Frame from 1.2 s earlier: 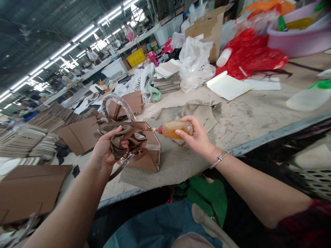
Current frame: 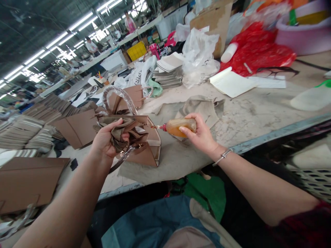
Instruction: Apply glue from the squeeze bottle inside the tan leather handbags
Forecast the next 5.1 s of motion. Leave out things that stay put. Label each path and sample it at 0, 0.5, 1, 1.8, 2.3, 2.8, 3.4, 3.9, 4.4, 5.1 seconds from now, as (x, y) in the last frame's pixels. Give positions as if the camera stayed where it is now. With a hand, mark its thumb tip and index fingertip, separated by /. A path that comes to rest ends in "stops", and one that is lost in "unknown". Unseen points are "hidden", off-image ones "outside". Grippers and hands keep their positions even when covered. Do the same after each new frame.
amber glue squeeze bottle: (179, 127) (179, 129) (178, 134) (182, 126) (181, 127) (180, 132) (182, 134) (180, 138) (178, 141) (180, 142)
right hand: (181, 127)/(187, 119) (181, 130)/(186, 122) (180, 134)/(184, 127) (184, 127)/(189, 118) (182, 128)/(188, 119) (182, 133)/(186, 125) (183, 137)/(185, 129) (180, 140)/(182, 133) (180, 141)/(182, 134) (181, 140)/(185, 135)

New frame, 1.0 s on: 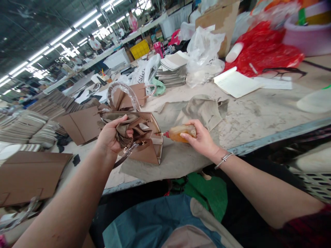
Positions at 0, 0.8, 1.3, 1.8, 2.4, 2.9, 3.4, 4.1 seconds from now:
amber glue squeeze bottle: (181, 133) (185, 125) (184, 125) (183, 131) (185, 133) (182, 137) (181, 139) (183, 141)
right hand: (183, 133)/(187, 126) (187, 126)/(193, 117) (185, 127)/(191, 118) (185, 132)/(190, 125) (185, 136)/(188, 128) (183, 139)/(185, 132) (182, 140)/(184, 133) (183, 139)/(188, 135)

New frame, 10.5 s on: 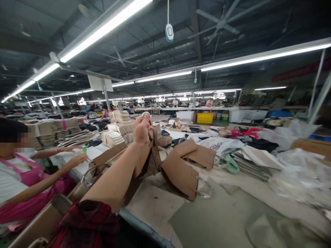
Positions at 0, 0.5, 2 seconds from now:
tan leather handbag: (146, 158) (163, 173) outside
left hand: (150, 112)/(150, 121) (156, 90)/(164, 110) (222, 233)/(205, 230)

